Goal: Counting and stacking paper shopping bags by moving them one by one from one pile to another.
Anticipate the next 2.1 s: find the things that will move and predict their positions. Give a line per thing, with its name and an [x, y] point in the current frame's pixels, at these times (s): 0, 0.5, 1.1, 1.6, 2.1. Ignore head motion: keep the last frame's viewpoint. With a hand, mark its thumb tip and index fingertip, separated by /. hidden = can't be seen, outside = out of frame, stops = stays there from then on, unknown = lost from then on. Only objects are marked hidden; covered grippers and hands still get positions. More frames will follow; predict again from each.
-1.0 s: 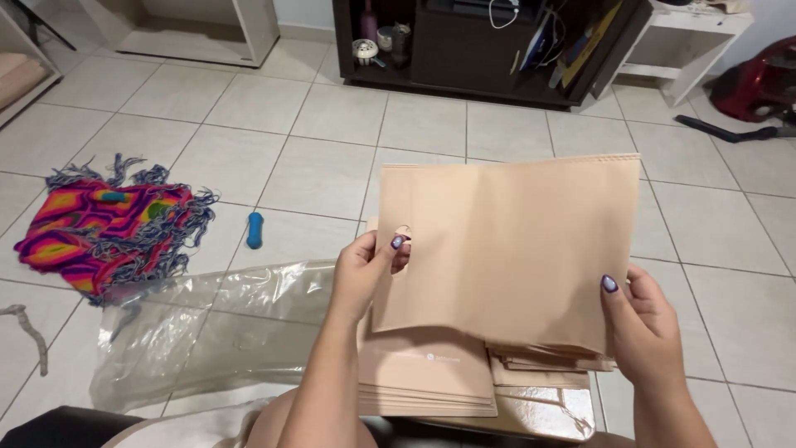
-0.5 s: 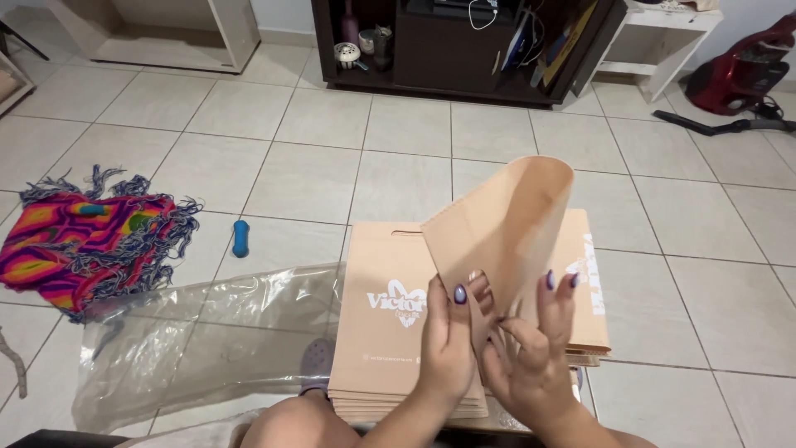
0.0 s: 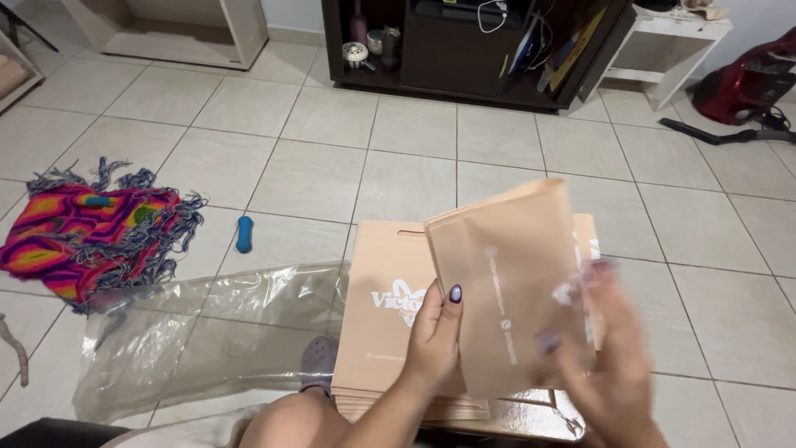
beige paper shopping bag with white logo: [510, 286] [523, 342] [481, 306] [463, 270] [445, 251]
left hand: [456, 294]/[469, 273] [474, 311]/[481, 294] [432, 285]/[439, 267] [441, 294]/[462, 292] [431, 287]/[430, 311]
right hand: [551, 342]/[575, 286] [580, 291]/[569, 279] [523, 328]/[515, 305] [530, 319]/[540, 279] [463, 423]/[500, 411]

